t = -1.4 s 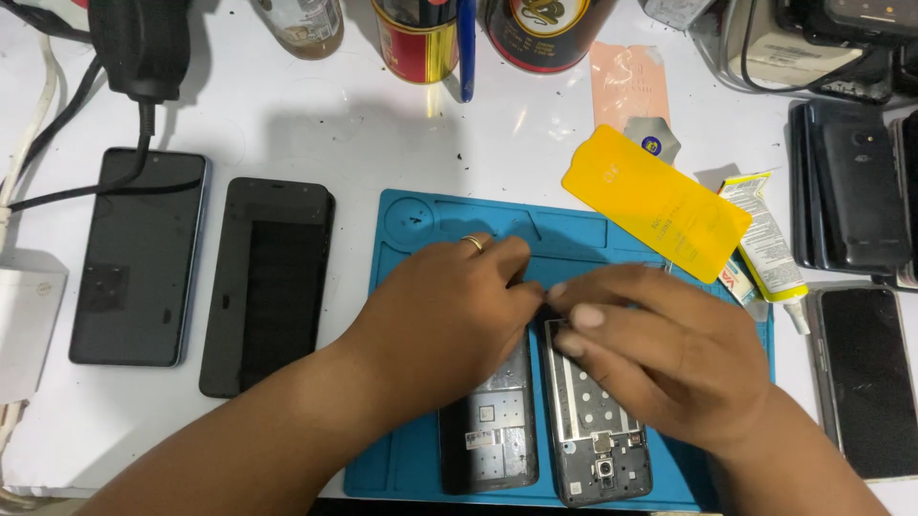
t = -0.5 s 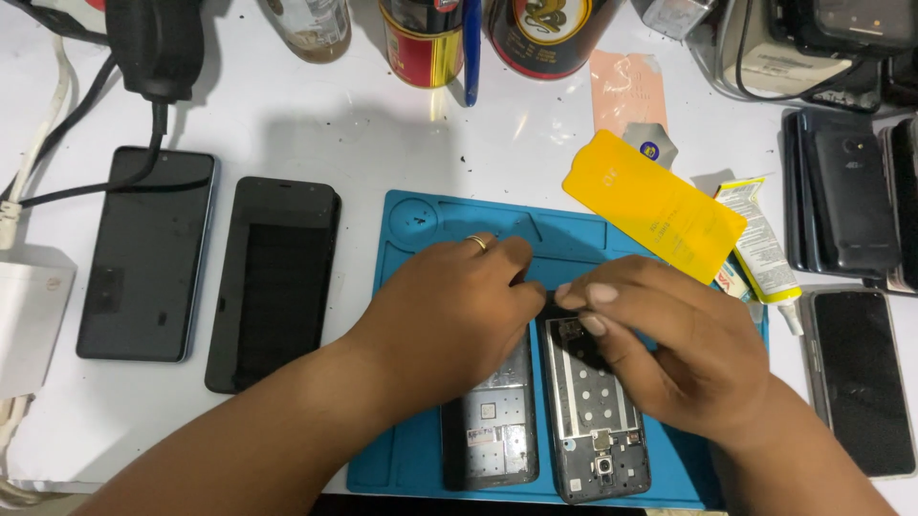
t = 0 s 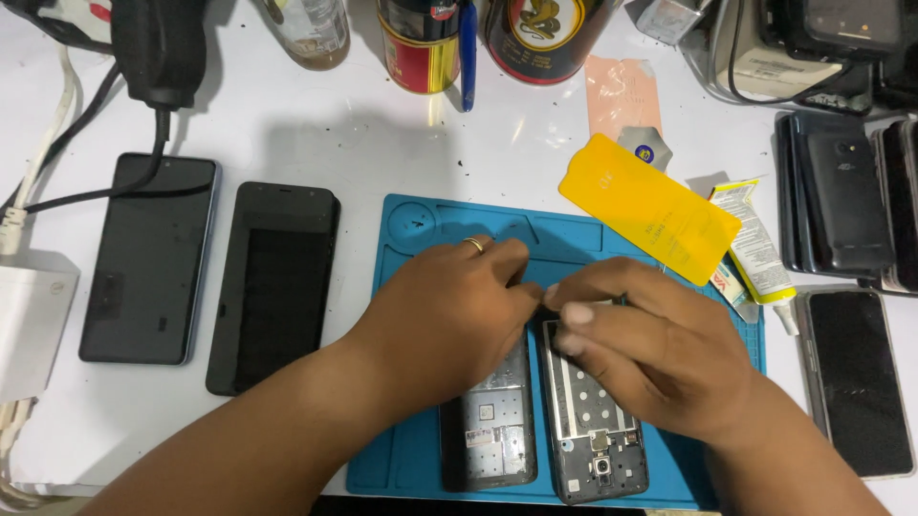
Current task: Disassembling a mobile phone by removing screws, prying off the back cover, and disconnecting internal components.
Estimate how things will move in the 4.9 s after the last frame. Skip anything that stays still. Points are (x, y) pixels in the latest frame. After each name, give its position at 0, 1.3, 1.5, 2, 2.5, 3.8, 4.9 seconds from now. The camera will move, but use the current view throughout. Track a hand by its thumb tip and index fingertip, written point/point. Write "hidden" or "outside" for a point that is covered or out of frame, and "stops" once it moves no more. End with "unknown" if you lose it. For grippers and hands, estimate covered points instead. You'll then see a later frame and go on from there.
red-capped precision screwdriver: hidden (600, 319) (596, 323) (586, 332) (595, 327) (761, 243) (728, 256)
left hand: (524, 309)/(512, 316) (523, 304)/(501, 324) (531, 303)/(512, 316) (521, 307)/(505, 321) (522, 308)/(507, 324) (545, 307)/(549, 331) (548, 342)/(561, 318)
right hand: (570, 340)/(573, 310) (581, 331)/(562, 331) (592, 337)/(574, 312) (566, 347)/(552, 347) (577, 342)/(557, 337) (726, 258)/(890, 167) (696, 274)/(747, 204)

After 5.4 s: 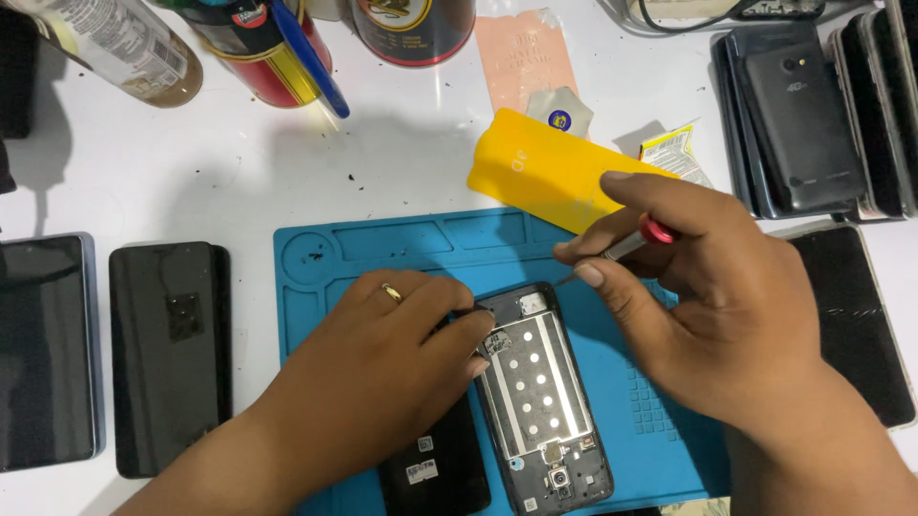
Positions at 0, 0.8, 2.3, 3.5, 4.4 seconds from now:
red-capped precision screwdriver: (620, 249) hidden (584, 284) (655, 248) (739, 198)
left hand: (474, 360)/(483, 331) (476, 357)/(480, 333) (475, 359)/(480, 335) (477, 360)/(482, 336) (496, 341)/(514, 318)
right hand: (588, 266)/(622, 188) (585, 298)/(550, 264) (592, 294)/(564, 250) (652, 262)/(707, 145) (716, 205)/(862, 63)

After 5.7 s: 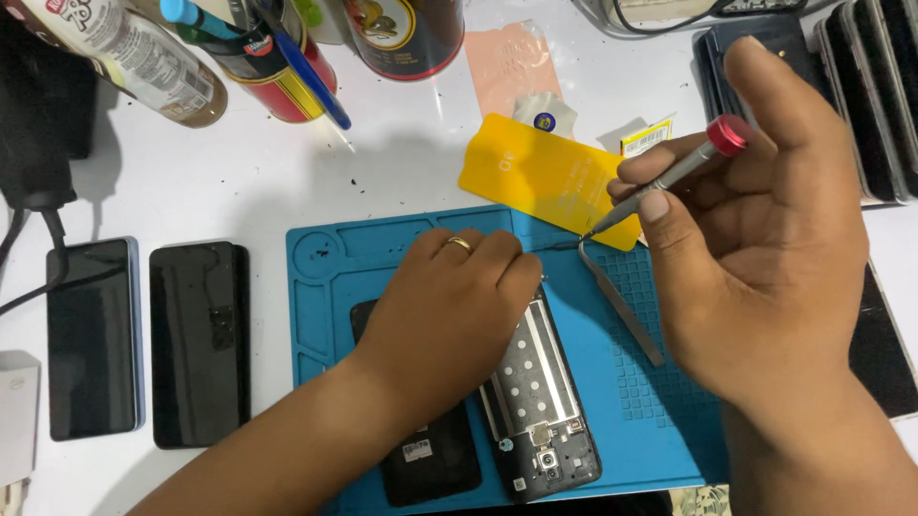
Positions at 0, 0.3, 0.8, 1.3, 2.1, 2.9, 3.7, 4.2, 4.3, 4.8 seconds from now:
red-capped precision screwdriver: (668, 178) (667, 179) (581, 232) (578, 239) hidden hidden hidden hidden hidden (572, 268)
left hand: (504, 279)/(514, 287) (499, 278)/(512, 276) (450, 248)/(459, 263) (452, 257)/(474, 236) (474, 337)/(474, 330) (473, 337)/(476, 332) (476, 340)/(474, 331) (480, 339)/(479, 329) (477, 339)/(479, 328) (479, 331)/(481, 323)
right hand: (648, 186)/(747, 58) (643, 190)/(738, 58) (570, 246)/(575, 165) (566, 252)/(575, 176) (549, 292)/(526, 293) (559, 301)/(518, 263) (570, 302)/(517, 257) (559, 310)/(510, 308) (561, 302)/(517, 301) (586, 278)/(548, 223)

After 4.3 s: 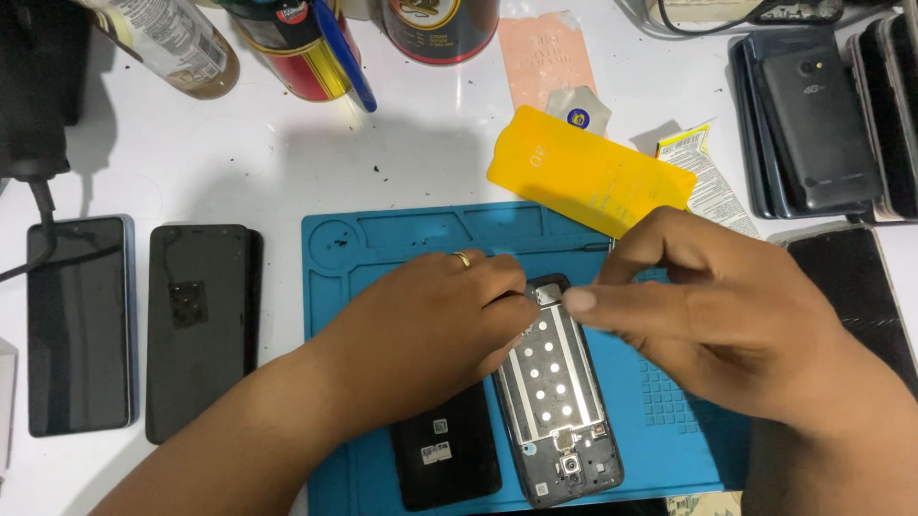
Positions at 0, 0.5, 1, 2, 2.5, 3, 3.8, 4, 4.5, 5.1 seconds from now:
red-capped precision screwdriver: hidden (639, 276) (773, 197) (798, 203) (798, 202) (777, 214) (599, 333) (606, 353) (564, 429) (564, 429)
left hand: (505, 341)/(508, 330) (506, 333)/(511, 325) (546, 287)/(551, 311) (545, 290)/(557, 305) (541, 278)/(553, 296) (575, 303)/(552, 307) (508, 301)/(492, 299) (464, 268)/(454, 275) (480, 284)/(469, 288) (433, 271)/(436, 302)
right hand: (613, 309)/(575, 307) (642, 286)/(612, 227) (720, 201)/(864, 60) (721, 205)/(887, 55) (722, 200)/(893, 55) (720, 199)/(888, 56) (608, 311)/(581, 256) (623, 343)/(601, 286) (531, 436)/(569, 342) (505, 431)/(599, 305)

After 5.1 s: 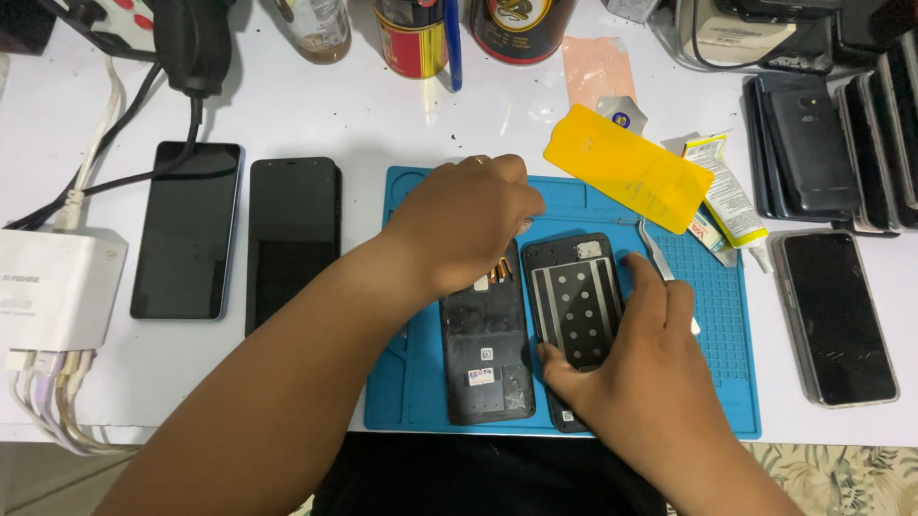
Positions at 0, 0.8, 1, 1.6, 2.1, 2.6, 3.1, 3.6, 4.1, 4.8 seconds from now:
phone frame with perforated silver plate: (577, 327) (615, 325) (620, 319) (593, 319) (593, 316) (558, 283) stops
tiny black and metal phone component: hidden hidden hidden hidden hidden (510, 285) (503, 309) (503, 303) (470, 336) (467, 329)
left hand: (499, 219)/(498, 245) (480, 224)/(503, 236) (477, 224)/(502, 238) (483, 230)/(504, 241) (525, 208)/(529, 219) (503, 278)/(518, 291) (496, 302)/(505, 310) (487, 302)/(500, 300) (462, 347)/(476, 340) (458, 344)/(467, 328)
right hand: (544, 362)/(635, 258) (588, 354)/(647, 240) (591, 343)/(652, 234) (572, 339)/(627, 241) (575, 338)/(621, 246) (554, 331)/(571, 256) (502, 328)/(503, 299) (507, 320)/(504, 285) (473, 351)/(469, 332) (484, 329)/(485, 331)

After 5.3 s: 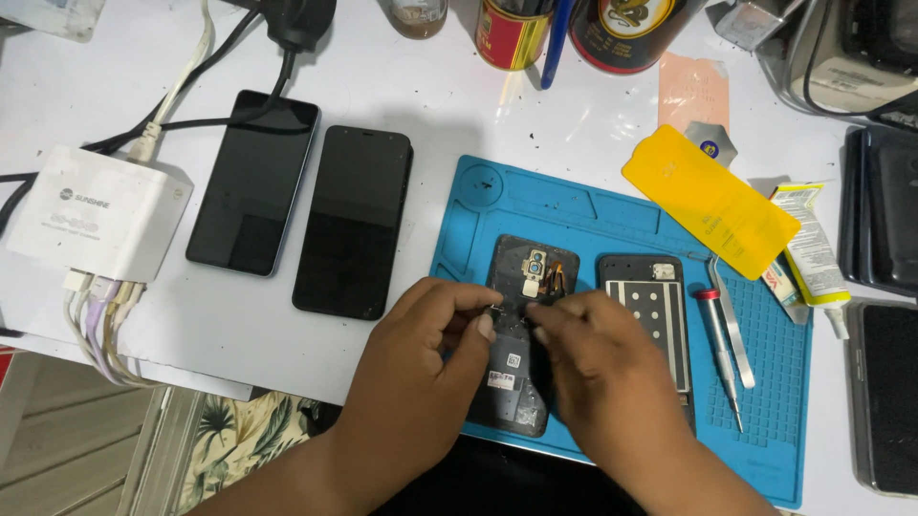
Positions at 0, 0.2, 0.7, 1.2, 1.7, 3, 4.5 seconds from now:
tiny black and metal phone component: (499, 314) (517, 322) (523, 330) (519, 325) (521, 320) (536, 340) (522, 330)
left hand: (482, 322)/(501, 303) (506, 333)/(516, 316) (513, 339)/(523, 327) (505, 342)/(519, 308) (482, 341)/(503, 313) (525, 347)/(511, 312) (520, 356)/(521, 313)
right hand: (547, 335)/(529, 305) (555, 332)/(551, 305) (551, 334)/(551, 345) (532, 346)/(536, 326) (551, 341)/(536, 319) (537, 358)/(540, 343) (545, 344)/(533, 331)

